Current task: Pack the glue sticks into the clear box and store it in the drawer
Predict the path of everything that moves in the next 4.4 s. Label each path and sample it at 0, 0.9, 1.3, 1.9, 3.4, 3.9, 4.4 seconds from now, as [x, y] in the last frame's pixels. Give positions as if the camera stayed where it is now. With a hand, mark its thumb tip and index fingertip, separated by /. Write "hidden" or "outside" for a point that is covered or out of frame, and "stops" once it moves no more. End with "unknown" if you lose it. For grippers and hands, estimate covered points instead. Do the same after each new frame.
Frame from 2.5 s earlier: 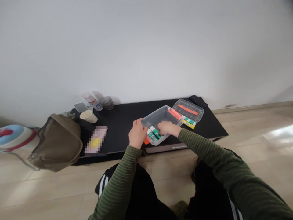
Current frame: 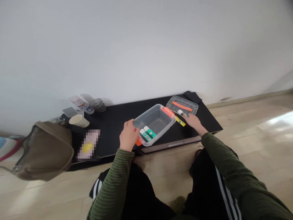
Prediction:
green and white glue stick: [183, 114] [156, 128] stops
yellow glue stick: [180, 122] [180, 122] [180, 122] [183, 120] [160, 126] [159, 126] [162, 125]
right hand: [183, 115]/[186, 118] [159, 131]/[160, 129] [157, 126]/[156, 126] [185, 118]/[185, 116] [164, 128]/[164, 125] [164, 130]/[163, 128] [185, 111]/[184, 110]

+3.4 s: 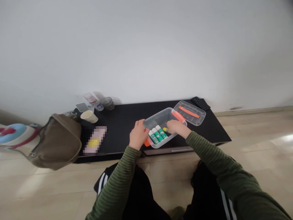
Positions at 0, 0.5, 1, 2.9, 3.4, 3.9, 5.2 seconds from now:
clear lid with orange handle: [190, 112] [190, 112] [189, 112] [172, 118] [170, 122] stops
green and white glue stick: [153, 137] [153, 137] [153, 137] hidden [158, 127] [158, 130] [160, 129]
green and white glue stick: [157, 135] [157, 135] [157, 135] hidden [162, 127] stops
green and white glue stick: [161, 132] [161, 132] [161, 132] hidden [174, 128] [174, 130] [175, 130]
yellow glue stick: [166, 130] [164, 129] [168, 129] hidden [179, 127] stops
right hand: [169, 132]/[169, 129] [169, 134]/[168, 132] [192, 117]/[191, 116] [188, 104]/[186, 108] [179, 107]/[179, 110] [180, 108]/[180, 112] [184, 124]/[188, 112]

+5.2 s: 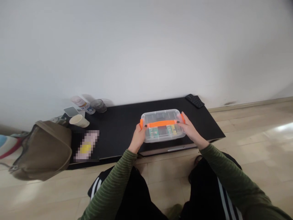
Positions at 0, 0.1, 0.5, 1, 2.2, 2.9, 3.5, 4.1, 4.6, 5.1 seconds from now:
clear plastic box with orange latches: [162, 128] [162, 127] [161, 127] [162, 128] [162, 130] [161, 131] [164, 155] [168, 175] [164, 168] [162, 167]
clear lid with orange handle: [162, 123] [162, 123] [161, 123] [162, 124] [162, 126] [161, 126] [165, 152] [168, 172] [164, 166] [162, 165]
green and white glue stick: [151, 131] [151, 131] [151, 131] [152, 132] [149, 135] [149, 137] [150, 157] [155, 173] [157, 170] [155, 169]
green and white glue stick: [155, 131] [155, 131] [156, 130] [156, 131] [154, 134] [154, 136] [156, 155] [161, 170] [161, 168] [159, 167]
green and white glue stick: [169, 130] [169, 129] [169, 129] [170, 129] [168, 132] [168, 133] [170, 152] [168, 168] [166, 167] [164, 167]
yellow glue stick: [174, 128] [174, 129] [173, 129] [174, 129] [173, 131] [172, 132] [177, 151] [179, 165] [173, 167] [168, 168]
drawer with metal handle: [176, 149] [176, 149] [176, 149] [176, 149] [176, 151] [183, 178] outside outside outside [190, 211]
left hand: [147, 125]/[145, 125] [146, 125]/[145, 124] [146, 125]/[145, 124] [147, 125]/[146, 124] [146, 128]/[143, 124] [144, 130]/[142, 125] [143, 155]/[139, 145] [148, 178]/[143, 168] [151, 169]/[150, 161] [171, 192]/[174, 197]
right hand: [178, 123]/[181, 111] [178, 123]/[181, 111] [178, 123]/[181, 111] [181, 126]/[179, 116] [174, 147]/[173, 148] [178, 173]/[183, 175] [190, 154]/[184, 153] [188, 161]/[184, 162] [179, 167]/[177, 162] [178, 177]/[177, 176]

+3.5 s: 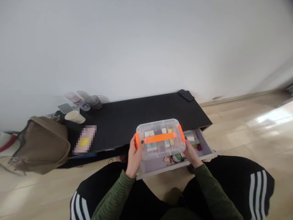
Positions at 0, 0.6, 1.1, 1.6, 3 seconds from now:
clear plastic box with orange latches: [160, 140] [164, 158] [160, 156] [158, 155] hidden
clear lid with orange handle: [160, 137] [164, 156] [160, 153] [159, 152] hidden
green and white glue stick: [148, 142] [152, 157] [154, 157] [152, 155] hidden
green and white glue stick: [153, 141] [158, 155] [158, 155] [156, 155] hidden
green and white glue stick: [165, 137] [164, 153] [162, 154] [160, 154] hidden
yellow glue stick: [171, 136] [173, 150] [168, 154] [164, 155] hidden
drawer with metal handle: [179, 166] [179, 166] [179, 166] [181, 167] [171, 139]
left hand: [142, 141]/[137, 134] [147, 162]/[141, 156] [148, 157]/[147, 151] [167, 172]/[170, 177] [163, 154]/[163, 150]
right hand: [182, 138]/[177, 139] [181, 146]/[177, 148] [173, 154]/[172, 149] [173, 160]/[172, 160] [168, 152]/[164, 145]

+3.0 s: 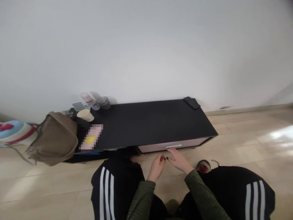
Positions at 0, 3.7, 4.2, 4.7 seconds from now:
clear plastic box with orange latches: hidden [160, 160] [172, 160] [169, 133]
clear lid with orange handle: hidden [160, 157] [171, 157] [168, 129]
yellow glue stick: hidden [164, 163] [181, 163] [173, 136]
drawer with metal handle: [174, 147] [174, 147] [174, 147] [177, 172]
right hand: [170, 160]/[166, 152] [171, 156]/[175, 156] [183, 153]/[184, 149] [184, 128]/[185, 126]

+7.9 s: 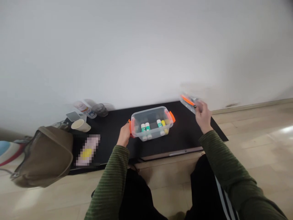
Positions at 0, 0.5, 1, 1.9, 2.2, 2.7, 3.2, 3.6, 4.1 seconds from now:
clear lid with orange handle: [190, 102] [182, 109] stops
green and white glue stick: [160, 124] [157, 121] [156, 122] [155, 115] [154, 112] [168, 139] [186, 122] [177, 125] [174, 124]
yellow glue stick: [164, 124] [161, 120] [160, 121] [157, 110] [156, 106] [164, 132] [161, 132] [169, 125] [176, 120]
left hand: [131, 125]/[134, 128] [132, 126]/[135, 128] [130, 129]/[132, 130] [152, 132]/[153, 131] [150, 129]/[151, 127] [165, 134]/[164, 128] [162, 132]/[161, 131] [172, 138]/[169, 136] [175, 134]/[173, 130]
right hand: [197, 108]/[198, 100] [191, 118]/[187, 117] [177, 116]/[173, 110] unknown

